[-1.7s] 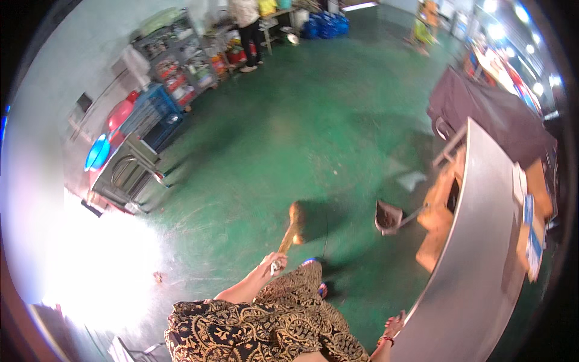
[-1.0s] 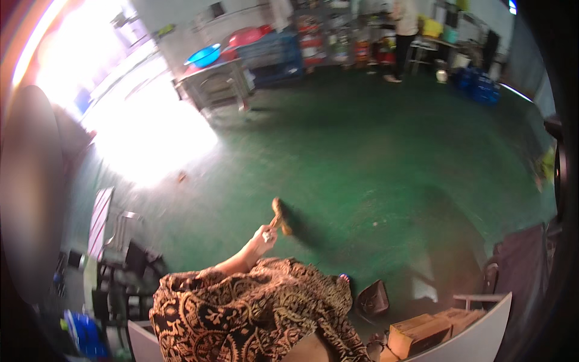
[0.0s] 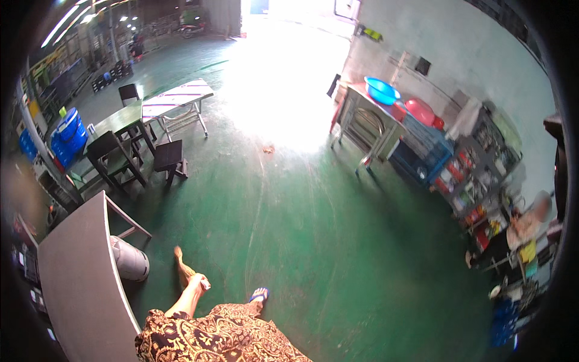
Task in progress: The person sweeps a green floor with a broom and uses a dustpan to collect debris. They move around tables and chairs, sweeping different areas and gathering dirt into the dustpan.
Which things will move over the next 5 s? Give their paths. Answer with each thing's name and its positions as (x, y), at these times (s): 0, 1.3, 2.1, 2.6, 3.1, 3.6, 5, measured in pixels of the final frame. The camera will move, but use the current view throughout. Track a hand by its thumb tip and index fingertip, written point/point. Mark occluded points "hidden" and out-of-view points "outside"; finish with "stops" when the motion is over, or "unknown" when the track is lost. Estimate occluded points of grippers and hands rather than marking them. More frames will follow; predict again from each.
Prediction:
straw broom: (186, 271) (227, 168) (257, 126) (262, 114) (263, 119) (287, 114) (277, 117)
gray long-handled dustpan: hidden (326, 193) (295, 156) (292, 153) (293, 153) (294, 153) (302, 154)
left hand: (203, 275)/(206, 276) (245, 180)/(244, 183) (271, 135)/(267, 138) (277, 119)/(267, 123) (269, 128)/(266, 128) (286, 115)/(281, 120) (278, 120)/(275, 123)
right hand: (339, 334)/(332, 337) (348, 162)/(349, 166) (312, 118)/(314, 121) (306, 114)/(308, 117) (308, 116)/(311, 118) (307, 116)/(310, 118) (315, 116)/(317, 118)

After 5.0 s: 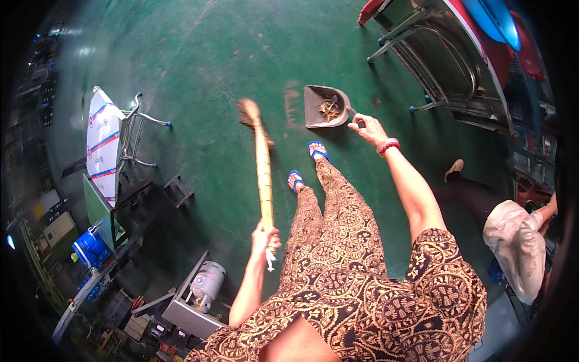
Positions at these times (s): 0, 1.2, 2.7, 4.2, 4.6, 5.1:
straw broom: (263, 167) (273, 132) (244, 186) (333, 169) (311, 158) (312, 149)
gray long-handled dustpan: (327, 107) (337, 109) (356, 133) (375, 141) (375, 141) (382, 157)
left hand: (276, 231)/(270, 219) (262, 198)/(260, 181) (254, 243)/(249, 233) (303, 227)/(300, 205) (286, 238)/(278, 212) (310, 201)/(305, 189)
right hand: (350, 124)/(357, 124) (368, 137)/(373, 139) (386, 152)/(388, 156) (392, 165)/(394, 170) (395, 169)/(397, 173) (400, 194)/(400, 198)

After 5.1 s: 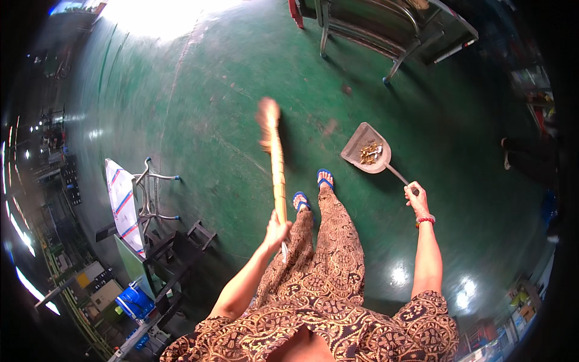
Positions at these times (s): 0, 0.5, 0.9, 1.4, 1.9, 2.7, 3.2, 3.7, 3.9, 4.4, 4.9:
straw broom: (277, 167) (334, 193) (300, 120) (335, 195) (313, 110) (365, 188) (374, 212) (419, 164) (441, 159) (405, 208) (362, 197)
gray long-handled dustpan: (368, 150) (387, 156) (383, 155) (389, 160) (395, 178) (399, 211) (405, 216) (406, 230) (403, 237) (397, 247) (394, 241)
left hand: (289, 223)/(283, 211) (270, 267)/(279, 251) (284, 171)/(283, 148) (284, 250)/(293, 230) (283, 162)/(285, 147) (291, 243)/(301, 216) (322, 248)/(326, 234) (373, 189)/(384, 165) (415, 172)/(420, 161) (373, 196)/(391, 191) (285, 238)/(299, 217)
right hand: (406, 186)/(408, 191) (412, 193)/(414, 199) (410, 192)/(412, 198) (414, 192)/(415, 198) (411, 227)/(409, 230) (394, 249)/(390, 251) (393, 245)/(389, 247) (393, 273)/(386, 273) (382, 278)/(376, 278) (377, 280)/(369, 281) (378, 277)/(372, 280)

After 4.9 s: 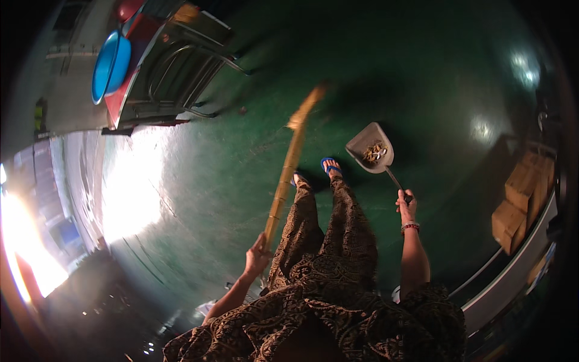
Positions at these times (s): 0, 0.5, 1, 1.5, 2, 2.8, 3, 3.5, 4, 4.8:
straw broom: (289, 169) (264, 184) (266, 228) (215, 294) (210, 285) (205, 275) (186, 286) (170, 296) (180, 305) (173, 311)
gray long-handled dustpan: (371, 149) (357, 158) (345, 171) (267, 190) (180, 194) (158, 228) (158, 236) (145, 240) (149, 254) (160, 283)
left hand: (270, 252)/(262, 231) (281, 231)/(277, 226) (274, 259)/(273, 261) (238, 299)/(241, 300) (197, 266)/(199, 268) (207, 282)/(208, 285) (186, 289)/(188, 292) (171, 296)/(172, 297) (178, 302)/(179, 303) (170, 308)/(171, 309)
right hand: (401, 189)/(401, 197) (406, 180)/(410, 187) (387, 163)/(392, 164) (271, 164)/(281, 164) (186, 187)/(194, 188) (141, 212)/(145, 211) (138, 221)/(143, 220) (129, 231)/(132, 229) (131, 246)/(134, 244) (141, 276)/(143, 274)

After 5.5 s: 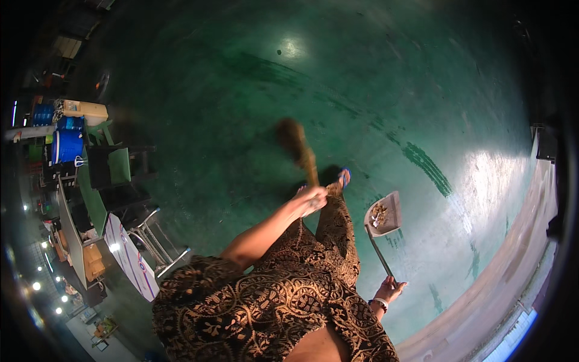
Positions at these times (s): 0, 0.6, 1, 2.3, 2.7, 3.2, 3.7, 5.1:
straw broom: (308, 161) (307, 135) (224, 221) (230, 258) (233, 282) (371, 229) (470, 250) (513, 236)
gray long-handled dustpan: (383, 215) (379, 213) (384, 220) (387, 220) (416, 256) (431, 282) (439, 289) (469, 278)
left hand: (324, 194)/(317, 194) (303, 170)/(299, 172) (240, 229)/(238, 231) (263, 260)/(263, 258) (239, 280)/(241, 284) (371, 258)/(371, 260) (456, 269)/(454, 267) (508, 236)/(507, 234)
right hand: (407, 282)/(399, 282) (414, 253)/(411, 256) (420, 269)/(414, 268) (415, 239)/(410, 238) (441, 307)/(437, 303) (439, 330)/(434, 328) (436, 326)/(431, 325) (465, 296)/(457, 301)

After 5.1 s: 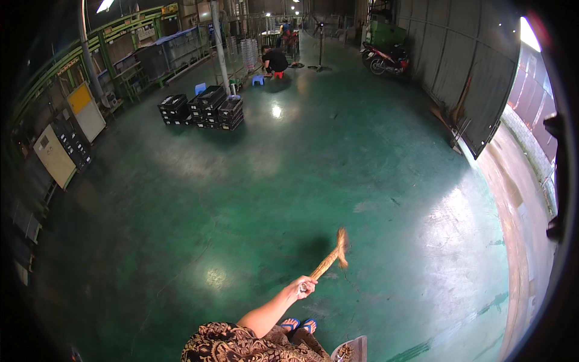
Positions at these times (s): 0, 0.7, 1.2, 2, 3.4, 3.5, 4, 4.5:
straw broom: (327, 262) (197, 286) (264, 254) (332, 280) outside outside (398, 328) outside
gray long-handled dustpan: (351, 350) (357, 351) (342, 356) (316, 361) outside outside outside outside
left hand: (315, 281)/(310, 281) (215, 285)/(214, 286) (286, 279)/(284, 279) (286, 274)/(293, 274) outside outside (374, 329)/(380, 326) outside
right hand: outside outside (369, 320)/(365, 327) outside outside outside outside outside

